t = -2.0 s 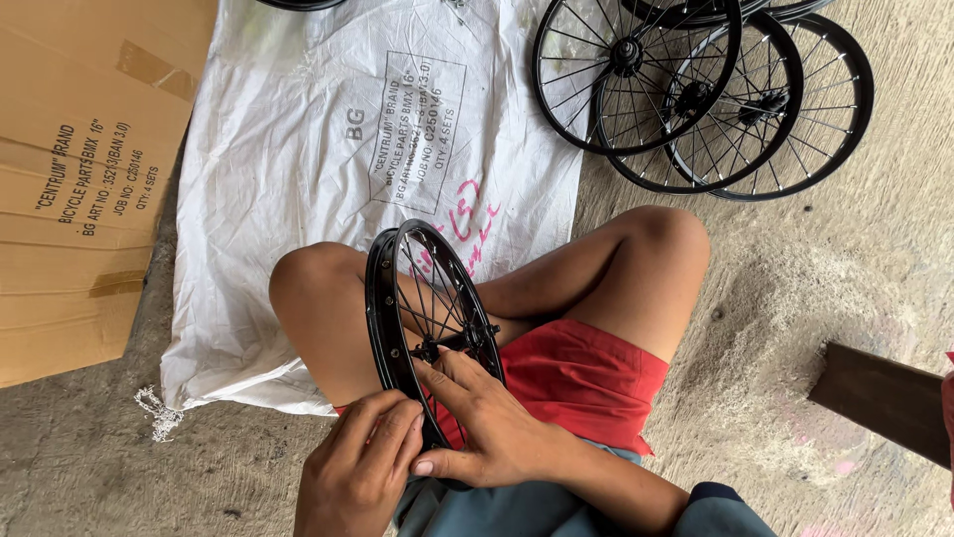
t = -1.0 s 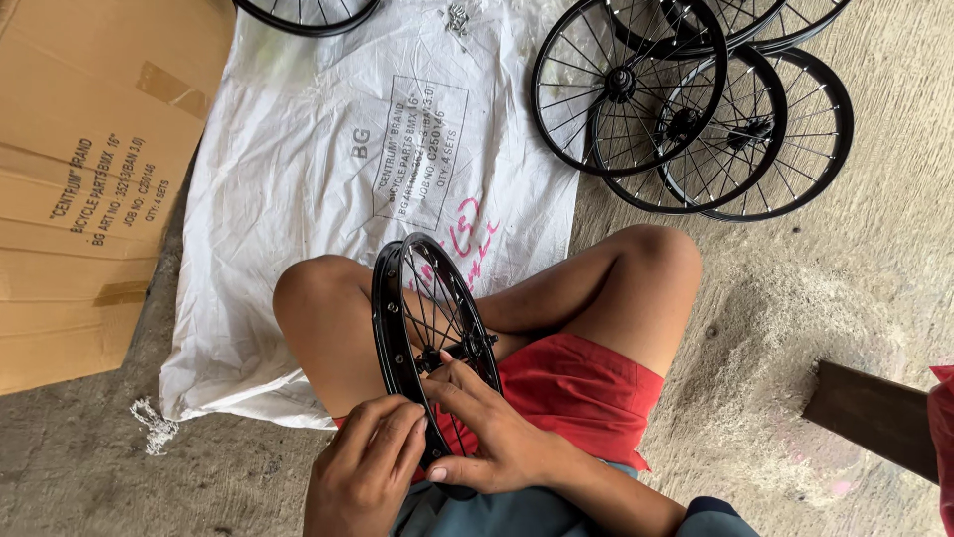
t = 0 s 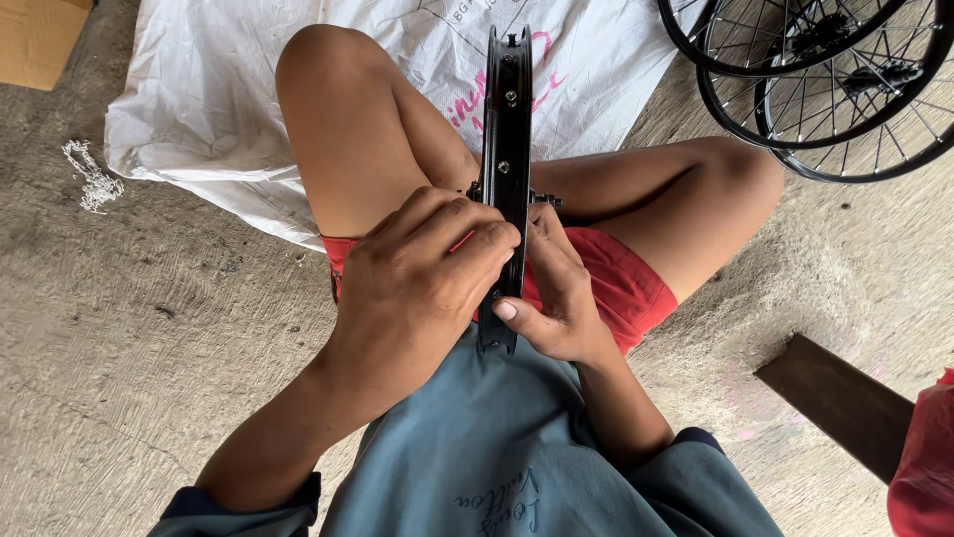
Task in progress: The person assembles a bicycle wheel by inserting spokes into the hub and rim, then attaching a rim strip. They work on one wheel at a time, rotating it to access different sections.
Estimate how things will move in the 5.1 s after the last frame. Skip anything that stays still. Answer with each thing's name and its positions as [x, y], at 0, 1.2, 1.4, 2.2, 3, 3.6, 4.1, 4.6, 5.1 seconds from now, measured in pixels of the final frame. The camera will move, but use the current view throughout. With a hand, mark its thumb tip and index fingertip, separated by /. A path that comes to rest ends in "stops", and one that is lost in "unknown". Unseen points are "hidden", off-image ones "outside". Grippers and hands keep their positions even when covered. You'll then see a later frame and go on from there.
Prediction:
left hand: [496, 257]/[504, 237] [496, 260]/[501, 240] [498, 259]/[501, 239] [494, 245]/[494, 231] [490, 247]/[487, 235] [490, 244]/[492, 223] [486, 259]/[489, 231] stops
right hand: [496, 310]/[493, 224] [489, 321]/[497, 210] [490, 325]/[492, 213] [489, 316]/[496, 199] [485, 315]/[493, 202] [487, 310]/[495, 201] [485, 319]/[489, 212] stops

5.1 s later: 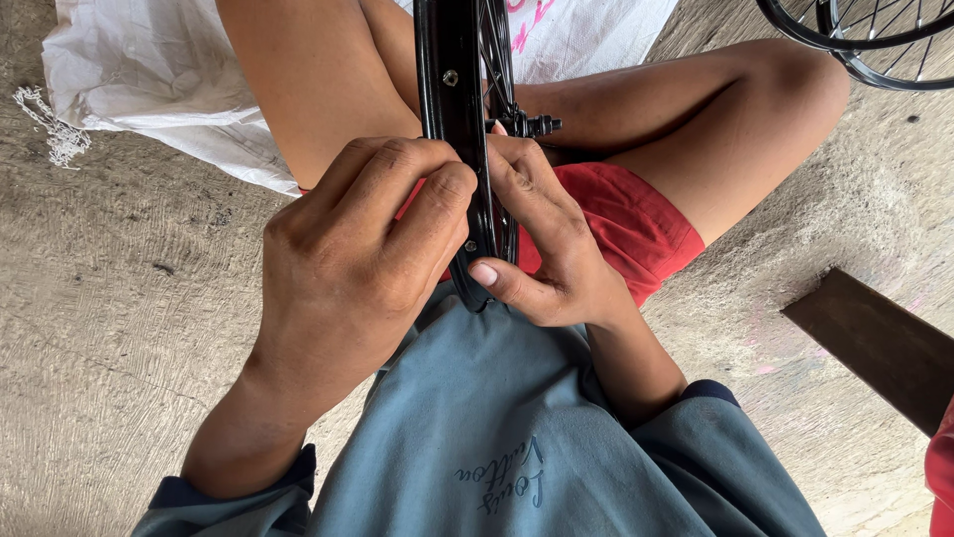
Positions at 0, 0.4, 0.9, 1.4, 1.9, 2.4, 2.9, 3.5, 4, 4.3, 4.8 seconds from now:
left hand: [463, 203]/[464, 172] [465, 198]/[470, 171] [466, 206]/[471, 174] [474, 195]/[460, 176] [471, 191]/[463, 180] [468, 195]/[458, 175] [457, 201]/[455, 183] [450, 196]/[458, 166] [449, 192]/[458, 165] [469, 190]/[456, 158] [467, 178]/[457, 143]

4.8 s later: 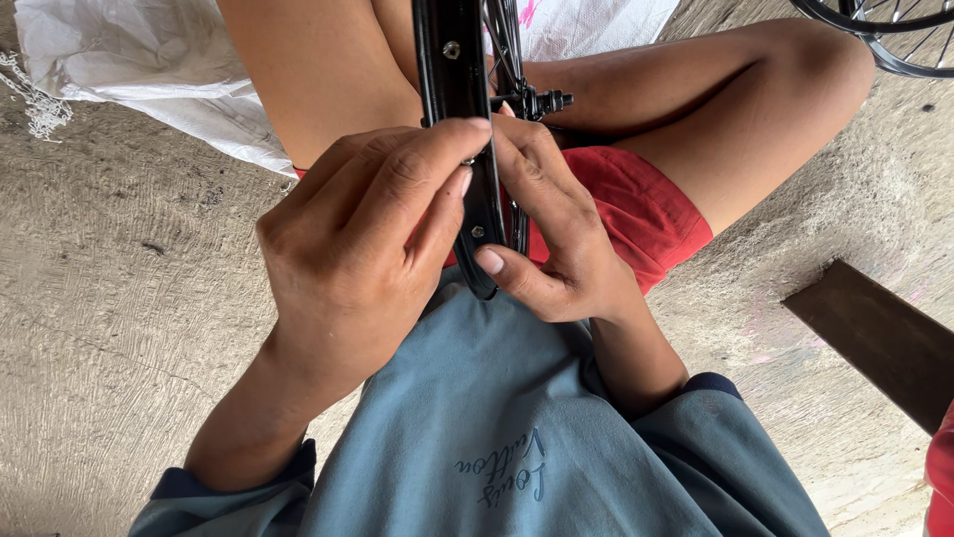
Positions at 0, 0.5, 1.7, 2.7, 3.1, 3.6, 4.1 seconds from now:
black spoked bicycle wheel: [471, 104] [469, 99] [455, 88] [437, 55] [438, 44] [433, 34] [448, 2]
small silver spoke nipple: [470, 161] [462, 154] [439, 140] hidden hidden hidden hidden
left hand: [476, 158]/[467, 118] [468, 152]/[456, 101] [449, 157]/[389, 54] [355, 141]/[296, 66] [351, 144]/[272, 74] [407, 130]/[323, 51] [440, 63]/outside
right hand: [477, 260]/[479, 129] [476, 255]/[477, 121] [458, 245]/[455, 109] [410, 178]/[392, 78] [384, 131]/[376, 107] [445, 122]/[425, 86] [484, 80]/[497, 46]

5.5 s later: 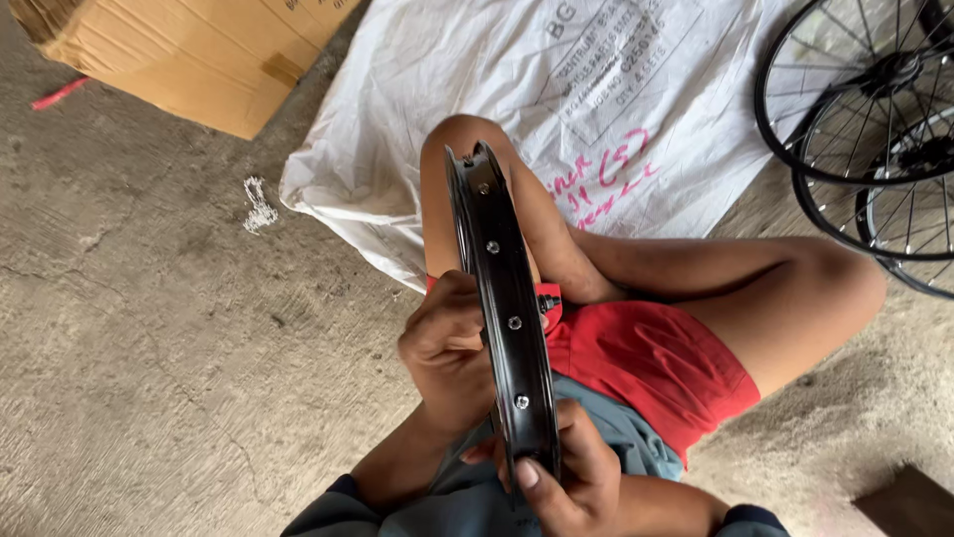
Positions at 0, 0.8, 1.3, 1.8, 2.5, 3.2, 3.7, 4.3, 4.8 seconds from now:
black spoked bicycle wheel: [504, 313] [465, 284] [449, 272] [444, 271] [441, 269] [438, 270] [436, 269] [437, 265] [430, 271]
left hand: [528, 329]/[503, 302] [472, 269]/[482, 254] [446, 298]/[428, 246] [411, 250]/[402, 232] [414, 275]/[409, 233] [411, 254]/[402, 233] [406, 288]/[422, 250] [394, 277]/[420, 246] [350, 270]/[404, 253]
right hand: [526, 466]/[524, 438] [470, 421]/[464, 384] [429, 416]/[435, 382] [424, 419]/[427, 382] [419, 421]/[426, 387] [419, 417]/[426, 389] [412, 419]/[416, 385] [417, 418]/[414, 380] [408, 425]/[406, 377]

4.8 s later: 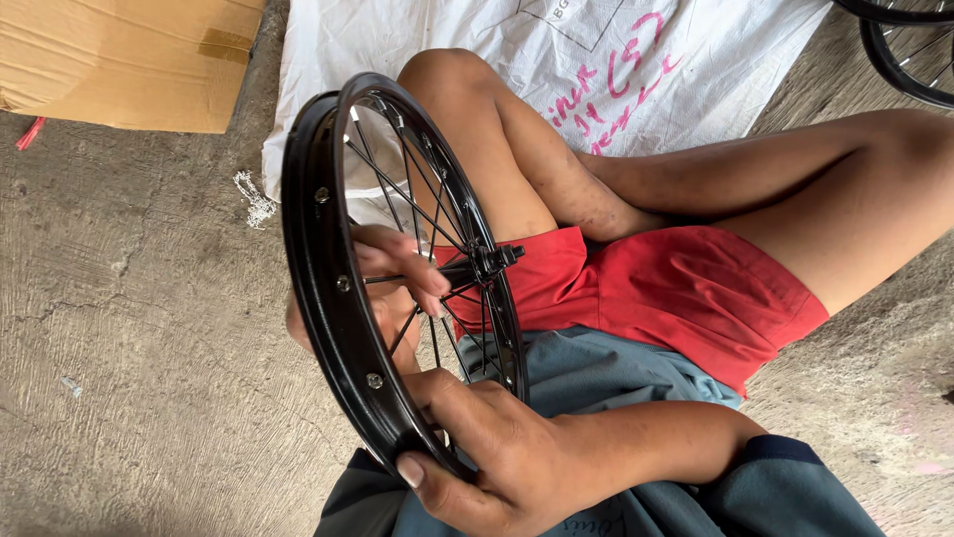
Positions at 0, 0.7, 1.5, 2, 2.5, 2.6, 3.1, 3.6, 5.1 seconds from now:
black spoked bicycle wheel: [408, 280] [392, 294] [396, 305] [380, 316] [355, 312] [350, 309] [439, 287] [453, 332] [554, 112]
left hand: [320, 295]/[375, 262] [346, 320]/[367, 292] [376, 309]/[374, 284] [366, 351]/[350, 327] [302, 339]/[302, 334] [308, 310]/[315, 310] [389, 347]/[364, 307] [450, 298]/[431, 291] [570, 167]/[534, 107]
right hand: [413, 468]/[400, 417] [456, 500]/[456, 401] [457, 330]/[437, 317] [431, 348]/[415, 339] [414, 370]/[399, 367] [406, 365]/[397, 366] [483, 296]/[463, 282] [489, 345]/[476, 334] outside

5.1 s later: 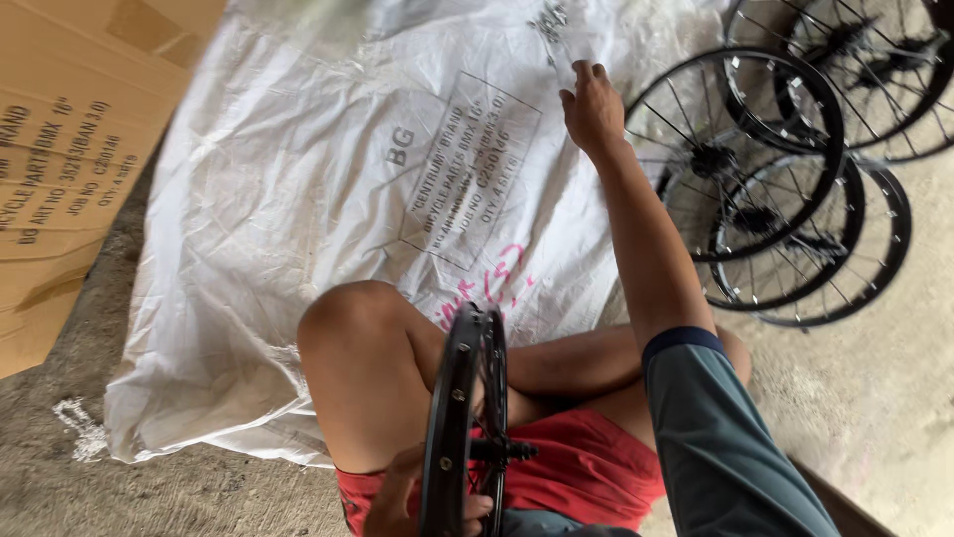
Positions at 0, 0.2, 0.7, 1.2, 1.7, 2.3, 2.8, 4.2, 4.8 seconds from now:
black spoked bicycle wheel: [468, 440] [485, 429] [517, 501] outside outside outside outside outside outside
small silver spoke nipple: hidden [550, 58] [572, 199] [603, 396] outside outside outside hidden hidden
left hand: [490, 501]/[450, 438] [480, 483]/[460, 437] outside/[547, 536] outside outside outside outside outside outside
right hand: [546, 71]/[564, 39] [532, 49]/[545, 27] [593, 270]/[591, 277] outside outside outside outside outside outside

